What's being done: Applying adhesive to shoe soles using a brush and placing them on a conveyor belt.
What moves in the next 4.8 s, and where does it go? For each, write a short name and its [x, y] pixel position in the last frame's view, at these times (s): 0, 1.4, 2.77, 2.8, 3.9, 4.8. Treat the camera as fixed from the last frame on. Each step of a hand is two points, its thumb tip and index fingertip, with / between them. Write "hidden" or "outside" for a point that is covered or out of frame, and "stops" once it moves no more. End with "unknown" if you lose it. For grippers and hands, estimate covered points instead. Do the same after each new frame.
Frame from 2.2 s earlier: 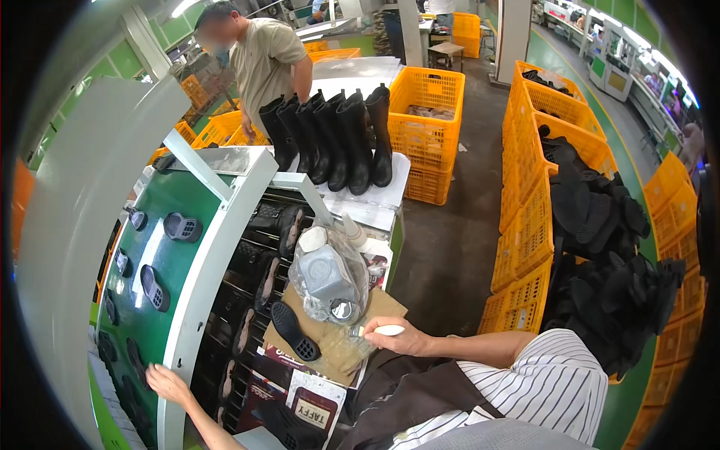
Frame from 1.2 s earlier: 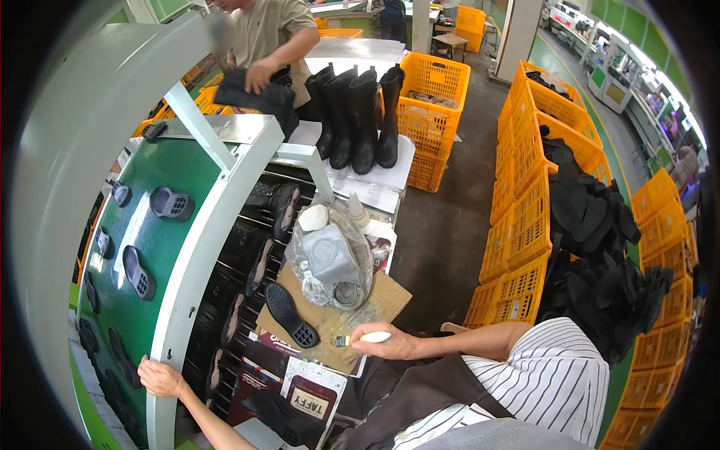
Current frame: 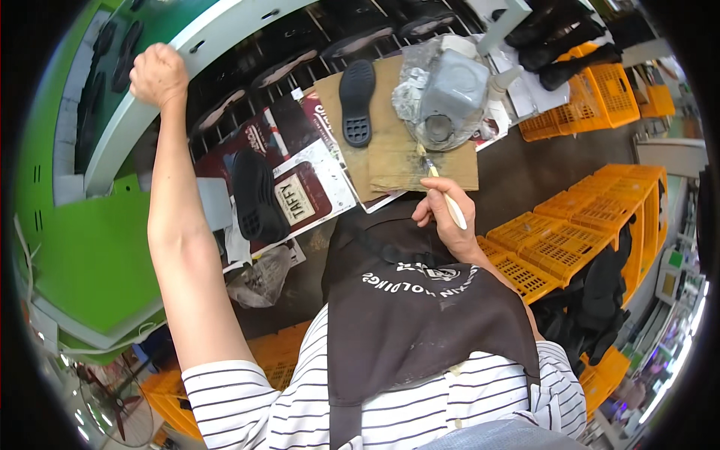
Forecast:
white-handled glue brush: [441, 188] [429, 84] outside outside outside outside
black rubber shoe sole: [357, 102] [340, 55] outside outside outside outside
right hand: [427, 194]/[420, 186] [380, 140]/[406, 107] outside outside outside outside

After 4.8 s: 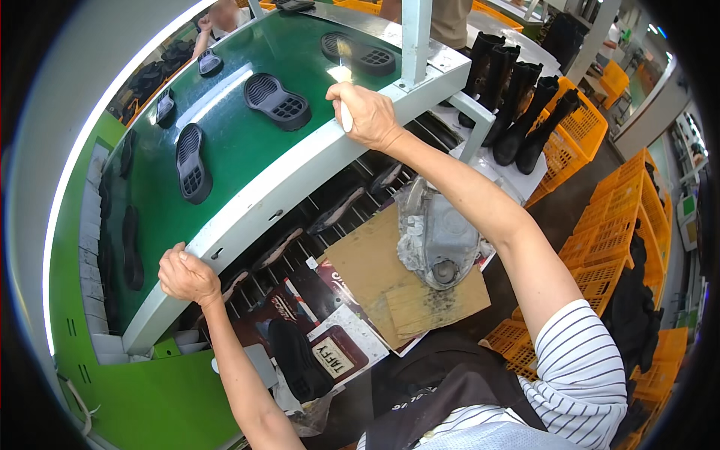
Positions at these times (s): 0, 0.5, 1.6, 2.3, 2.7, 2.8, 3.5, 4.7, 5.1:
left hand: [181, 252]/[179, 243] [181, 252]/[179, 243] [182, 252]/[180, 244] [183, 251]/[180, 243] [182, 250]/[180, 243] [184, 248]/[180, 241] [181, 250]/[173, 235] [388, 399]/[386, 394] [367, 387]/[376, 387]

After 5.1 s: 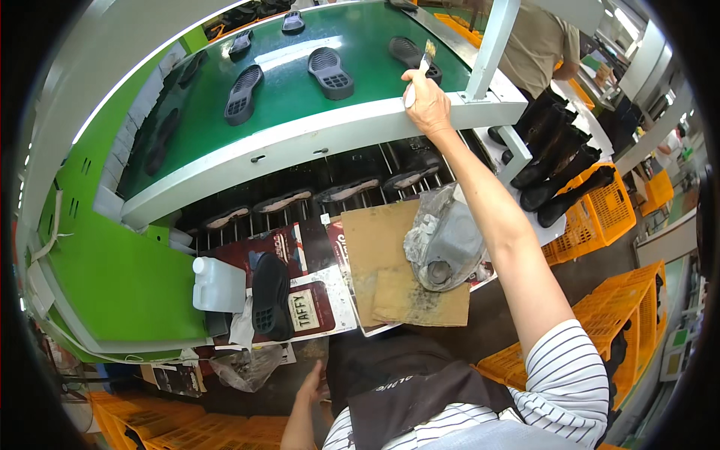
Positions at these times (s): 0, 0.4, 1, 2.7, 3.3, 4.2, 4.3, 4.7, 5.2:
white-handled glue brush: [420, 74] [418, 74] hidden [434, 57] [422, 81] [411, 81] [421, 78] [423, 77] [414, 75]
left hand: [319, 361]/[327, 367] [331, 353]/[339, 355] [318, 362]/[330, 364] [332, 382]/[342, 380] [320, 373]/[326, 373] [272, 303]/[259, 287] [285, 303]/[269, 286] stops

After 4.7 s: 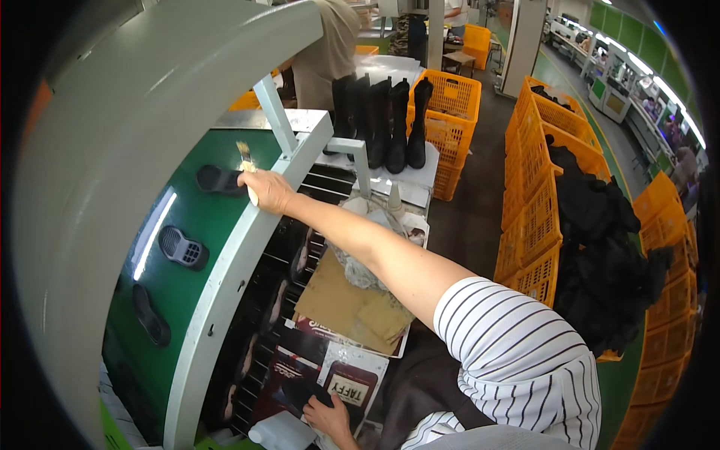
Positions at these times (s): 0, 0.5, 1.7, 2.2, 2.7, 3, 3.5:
white-handled glue brush: [248, 173] [241, 177] [400, 263] [396, 264] [402, 254] [406, 254] [408, 254]
left hand: [336, 397]/[313, 401] [331, 398]/[309, 401] [331, 397]/[310, 399] [331, 398]/[310, 399] [330, 398]/[310, 400] [326, 398]/[301, 410] [323, 404]/[292, 416]
right hand: [251, 189]/[242, 183] [244, 196]/[237, 192] [392, 267]/[397, 266] [388, 269]/[393, 266] [396, 244]/[400, 254] [403, 243]/[404, 253] [405, 244]/[404, 254]

